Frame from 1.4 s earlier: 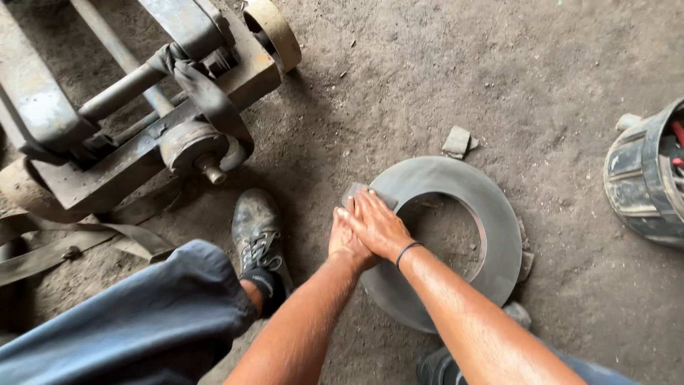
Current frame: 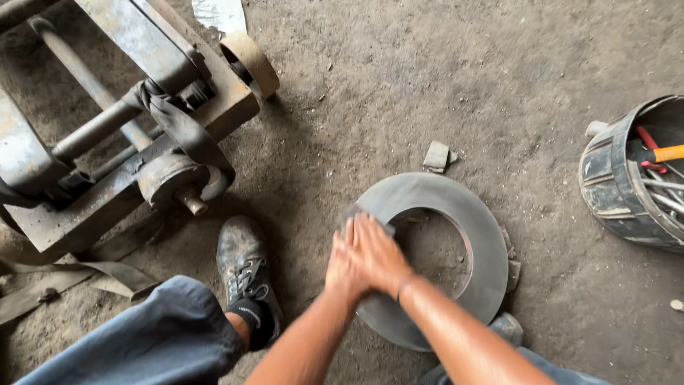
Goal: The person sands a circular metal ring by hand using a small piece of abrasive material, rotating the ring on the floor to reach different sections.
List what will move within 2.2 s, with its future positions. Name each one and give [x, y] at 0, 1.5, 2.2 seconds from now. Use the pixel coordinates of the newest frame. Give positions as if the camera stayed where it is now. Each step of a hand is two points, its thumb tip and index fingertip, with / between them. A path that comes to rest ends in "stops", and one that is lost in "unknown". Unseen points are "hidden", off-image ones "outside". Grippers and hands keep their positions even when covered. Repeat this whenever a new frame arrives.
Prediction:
small gray abrasive block: [368, 224] [366, 258] [369, 252]
left hand: [383, 261]/[377, 217] [386, 316]/[370, 261] [387, 299]/[373, 248]
right hand: [348, 251]/[332, 233] [341, 284]/[363, 252] [346, 269]/[362, 241]

